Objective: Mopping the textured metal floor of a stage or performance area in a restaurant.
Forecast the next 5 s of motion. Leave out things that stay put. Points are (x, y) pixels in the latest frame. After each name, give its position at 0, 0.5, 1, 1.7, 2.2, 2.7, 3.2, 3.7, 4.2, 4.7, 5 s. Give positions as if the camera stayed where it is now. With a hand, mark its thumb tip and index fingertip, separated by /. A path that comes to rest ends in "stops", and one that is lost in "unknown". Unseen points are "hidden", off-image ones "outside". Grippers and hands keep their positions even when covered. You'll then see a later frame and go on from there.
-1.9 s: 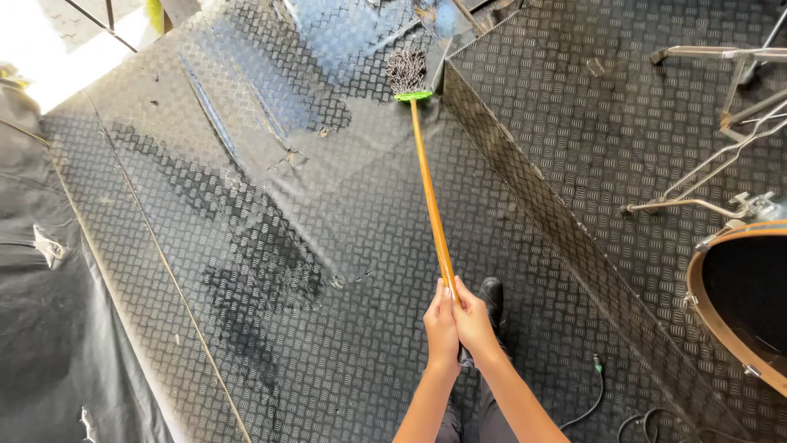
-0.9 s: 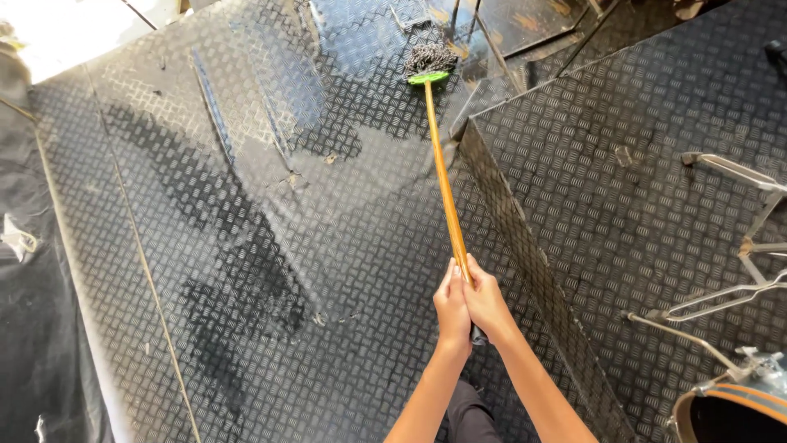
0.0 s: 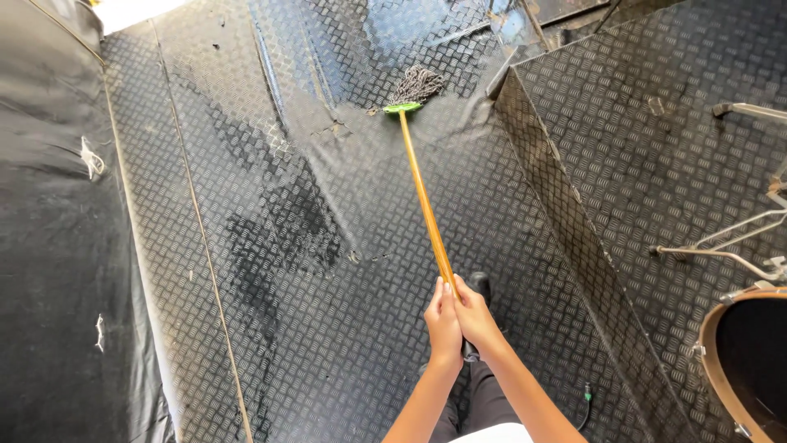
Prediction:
string mop with wooden handle: (429, 217) (421, 126) (413, 117) (382, 236) (343, 158) (333, 116) (356, 165) (378, 251) (400, 256) (341, 246) (298, 229)
left hand: (446, 286)/(451, 278) (437, 182)/(447, 180) (429, 173)/(439, 168) (415, 298)/(427, 286) (373, 204)/(385, 199) (373, 167)/(373, 164) (400, 225)/(398, 219) (430, 297)/(442, 305) (442, 276)/(452, 288) (386, 264)/(399, 272) (332, 251)/(345, 260)
right hand: (447, 288)/(440, 281) (441, 186)/(441, 178) (435, 177)/(440, 164) (423, 300)/(422, 279) (381, 206)/(378, 198) (373, 162)/(372, 156) (402, 223)/(403, 206) (434, 315)/(424, 306) (481, 329)/(466, 296) (407, 299)/(397, 269) (340, 279)/(340, 259)

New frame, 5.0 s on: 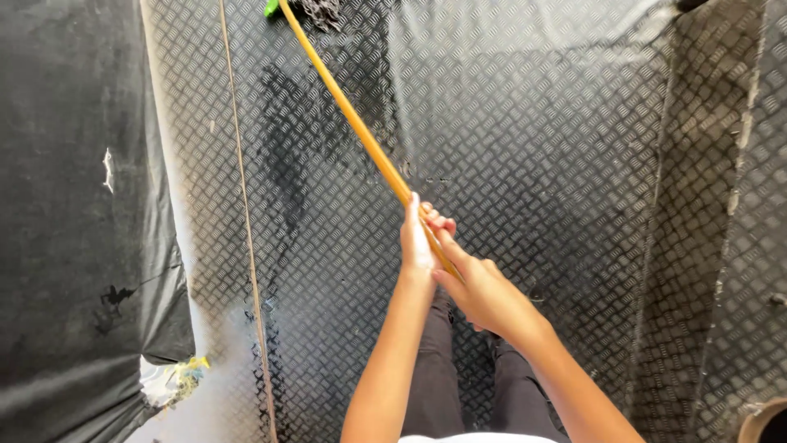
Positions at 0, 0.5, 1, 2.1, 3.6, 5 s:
string mop with wooden handle: (379, 158) (372, 137) (486, 175) outside outside outside
left hand: (409, 193)/(423, 210) (396, 160)/(411, 177) (539, 203)/(552, 217) (421, 18)/(429, 27) outside outside
right hand: (433, 273)/(435, 234) (428, 222)/(422, 199) (605, 280)/(579, 230) (465, 14)/outside outside outside

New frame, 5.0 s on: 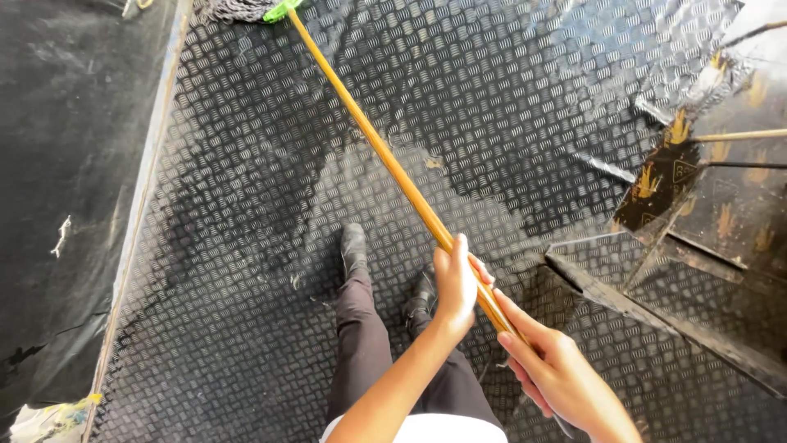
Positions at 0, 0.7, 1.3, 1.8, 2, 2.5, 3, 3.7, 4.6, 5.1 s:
string mop with wooden handle: (418, 203) (303, 10) outside outside outside outside outside outside outside outside
left hand: (461, 233)/(467, 252) (340, 51)/(350, 71) (350, 12)/(358, 30) (438, 43)/(445, 63) (401, 13)/(410, 36) outside outside outside outside outside
right hand: (496, 332)/(493, 287) (366, 94)/(362, 72) (381, 26)/(375, 8) (488, 82)/(481, 57) (438, 42)/(433, 16) outside outside outside outside outside

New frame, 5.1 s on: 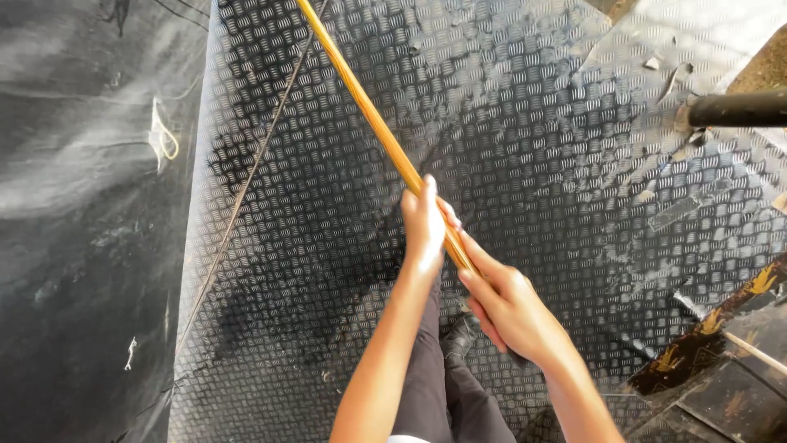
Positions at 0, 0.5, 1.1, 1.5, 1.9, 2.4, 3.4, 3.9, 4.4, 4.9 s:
string mop with wooden handle: (391, 145) (476, 256) (447, 172) (375, 49) (400, 87) (406, 174) (436, 388) outside outside outside
left hand: (427, 174)/(438, 201) (515, 298)/(516, 314) (483, 202)/(489, 217) (405, 83)/(408, 103) (428, 129)/(432, 150) (424, 198)/(425, 211) (453, 408)/(448, 413) outside outside outside
right hand: (462, 272)/(453, 223) (552, 426)/(552, 369) (510, 319)/(508, 260) (421, 161)/(422, 114) (447, 215)/(453, 172) (434, 295)/(445, 255) outside outside outside outside

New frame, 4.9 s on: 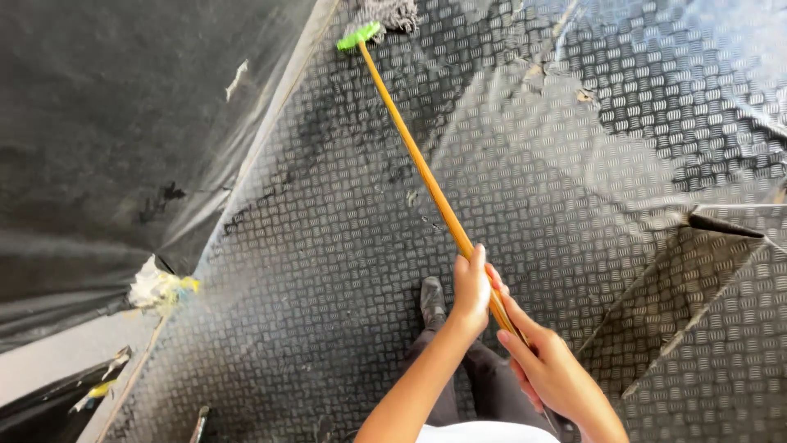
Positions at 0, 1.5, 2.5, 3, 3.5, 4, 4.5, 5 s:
string mop with wooden handle: (449, 217) (445, 202) (447, 213) (385, 117) (382, 174) (474, 278) (404, 193) (373, 144)
left hand: (480, 248)/(485, 268) (484, 235)/(494, 253) (475, 239)/(490, 254) (422, 146)/(433, 160) (416, 199)/(428, 212) (512, 301)/(522, 314) (437, 212)/(449, 225) (401, 163)/(413, 175)
right hand: (497, 339)/(495, 292) (521, 334)/(520, 283) (524, 313)/(511, 275) (451, 191)/(443, 169) (450, 260)/(441, 229) (566, 395)/(548, 348) (475, 275)/(464, 244) (427, 205)/(419, 181)

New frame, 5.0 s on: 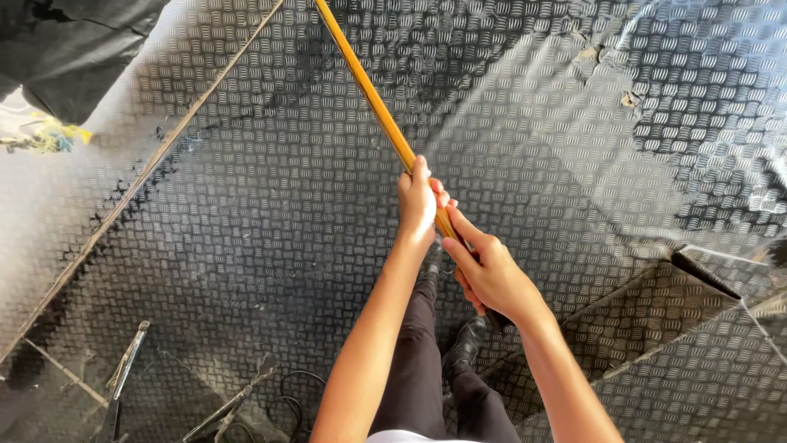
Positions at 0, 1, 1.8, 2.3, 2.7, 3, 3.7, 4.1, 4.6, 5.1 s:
string mop with wooden handle: (392, 130) (422, 303) (332, 182) (344, 173) (374, 248) (406, 332) (339, 277) (258, 213) (285, 207) (452, 184)
left hand: (419, 156)/(429, 173) (451, 309)/(463, 324) (383, 217)/(393, 231) (387, 192)/(393, 208) (424, 261)/(424, 267) (460, 335)/(459, 338) (396, 287)/(407, 286) (308, 225)/(333, 218) (335, 216)/(354, 221) (524, 193)/(544, 198)
right hand: (444, 241)/(441, 201) (490, 429)/(481, 380) (395, 314)/(392, 266) (402, 290)/(399, 241) (443, 382)/(438, 323) outside/(489, 407) (414, 358)/(402, 316) (314, 273)/(311, 236) (348, 268)/(338, 235) (569, 249)/(542, 211)

